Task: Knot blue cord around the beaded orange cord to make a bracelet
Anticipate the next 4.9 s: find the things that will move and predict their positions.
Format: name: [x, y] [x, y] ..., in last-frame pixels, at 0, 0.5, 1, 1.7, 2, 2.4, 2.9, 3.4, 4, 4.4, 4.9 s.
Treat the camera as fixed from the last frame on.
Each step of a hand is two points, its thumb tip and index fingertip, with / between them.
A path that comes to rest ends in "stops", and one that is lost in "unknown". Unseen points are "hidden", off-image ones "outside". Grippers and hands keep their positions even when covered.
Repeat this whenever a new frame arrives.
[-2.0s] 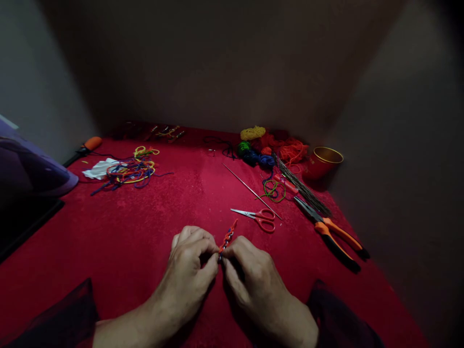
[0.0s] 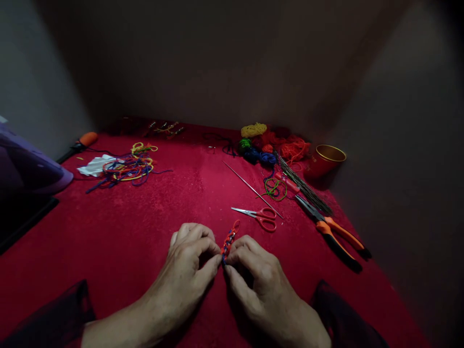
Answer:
beaded orange and blue cord bracelet: [228, 244] [227, 244] [224, 244] [223, 245] [222, 246] [221, 245] [222, 242] [220, 244] stops
left hand: [219, 252]/[220, 264] [214, 255]/[221, 262] [212, 262]/[213, 270] [215, 264]/[214, 278] [211, 265]/[211, 279] [205, 265]/[207, 283] [211, 275]/[219, 292] [207, 270]/[220, 282] [205, 262]/[214, 271] [205, 262]/[213, 273] [209, 270]/[221, 282]
right hand: [234, 265]/[225, 270] [232, 266]/[225, 268] [233, 263]/[229, 269] [232, 265]/[228, 270] [231, 269]/[221, 269] [229, 269]/[220, 271] [228, 266]/[220, 268] [231, 264]/[224, 267] [231, 266]/[218, 269] [232, 265]/[217, 265] [233, 263]/[222, 265]

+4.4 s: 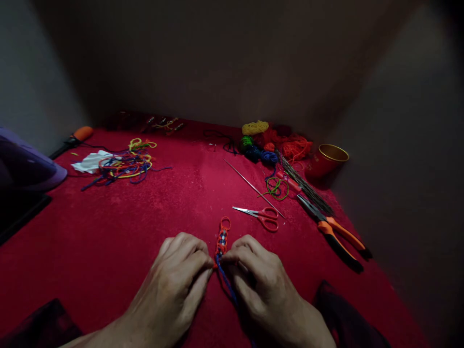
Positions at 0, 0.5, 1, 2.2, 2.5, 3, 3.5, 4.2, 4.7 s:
left hand: [207, 263]/[215, 275] [211, 272]/[224, 284] [212, 269]/[217, 279] [201, 260]/[212, 270] [206, 261]/[216, 272] [213, 255]/[221, 263] [211, 249]/[216, 260] [208, 256]/[214, 267] [205, 248]/[219, 247]
right hand: [235, 266]/[219, 267] [235, 264]/[225, 266] [231, 261]/[225, 267] [229, 274]/[221, 281] [229, 272]/[215, 277] [234, 261]/[227, 269] [234, 258]/[225, 265] [234, 259]/[222, 264] [239, 247]/[229, 251]

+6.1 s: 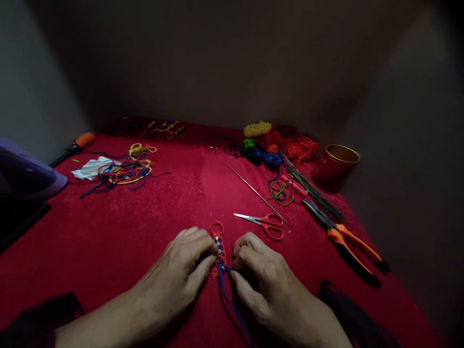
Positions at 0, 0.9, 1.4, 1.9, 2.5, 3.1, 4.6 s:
left hand: [215, 252]/[218, 267] [217, 255]/[220, 268] [214, 276]/[207, 282] [207, 270]/[206, 286] [213, 270]/[213, 284] [210, 268]/[210, 286] [210, 267]/[214, 280]
right hand: [238, 270]/[238, 279] [239, 271]/[236, 279] [239, 270]/[235, 279] [241, 272]/[240, 280] [240, 271]/[237, 279] [231, 271]/[224, 278] [231, 279]/[224, 281]

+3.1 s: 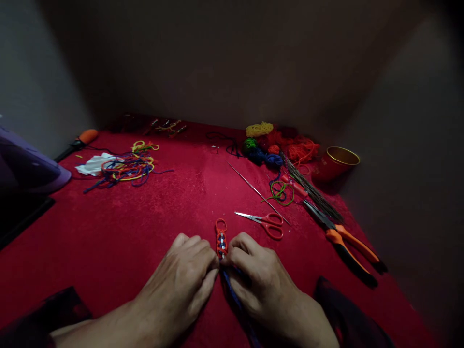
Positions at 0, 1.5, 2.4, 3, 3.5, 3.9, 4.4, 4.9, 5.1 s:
left hand: [211, 264]/[211, 281] [211, 263]/[215, 275] [221, 253]/[229, 260] [218, 253]/[218, 263] [217, 253]/[218, 263] [215, 254]/[218, 264] [218, 255]/[218, 266] [218, 256]/[219, 265] [222, 252]/[220, 264]
right hand: [232, 267]/[224, 274] [232, 275]/[224, 276] [235, 262]/[232, 270] [230, 257]/[225, 262] [230, 254]/[226, 262] [230, 255]/[227, 262] [233, 257]/[232, 266] stops

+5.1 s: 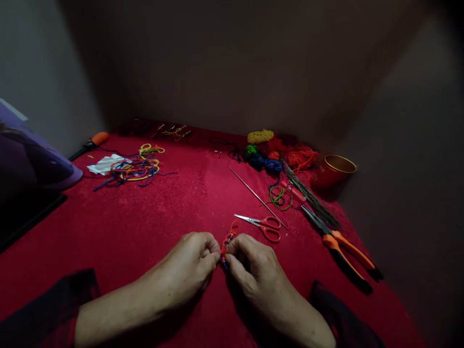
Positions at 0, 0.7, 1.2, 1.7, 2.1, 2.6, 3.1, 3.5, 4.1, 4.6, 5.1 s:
beaded orange and blue cord bracelet: [226, 246] [227, 245] [227, 245] [235, 244] [235, 241] [233, 242] [234, 244] stops
left hand: [221, 251]/[219, 263] [228, 255]/[221, 267] [223, 253]/[219, 263] [236, 251]/[221, 260] [235, 249]/[225, 257] [234, 251]/[225, 259] [236, 260]/[227, 260] [233, 255]/[224, 262] [233, 253]/[225, 262] [233, 259]/[223, 268] [232, 267]/[225, 267]
right hand: [232, 258]/[229, 263] [233, 257]/[229, 264] [236, 241]/[237, 252] [237, 237]/[233, 271] [235, 241]/[228, 258] [232, 252]/[235, 260] [234, 253]/[243, 262] [230, 254]/[242, 262] stops

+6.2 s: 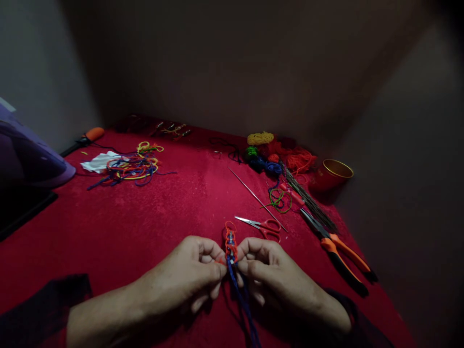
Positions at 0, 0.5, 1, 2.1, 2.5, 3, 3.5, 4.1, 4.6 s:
left hand: [231, 269]/[223, 278] [235, 266]/[226, 277] [237, 269]/[227, 275] [236, 256]/[225, 266] [234, 254]/[227, 261] [236, 253]/[224, 268] [237, 266]/[226, 275] [233, 266]/[223, 274] [226, 268]/[222, 277]
right hand: [234, 263]/[237, 264] [235, 262]/[240, 267] [233, 259]/[240, 267] [232, 259]/[239, 265] [232, 260]/[241, 265] [231, 263]/[237, 265] [231, 262]/[237, 264] [223, 265]/[231, 269] [230, 268]/[234, 273]

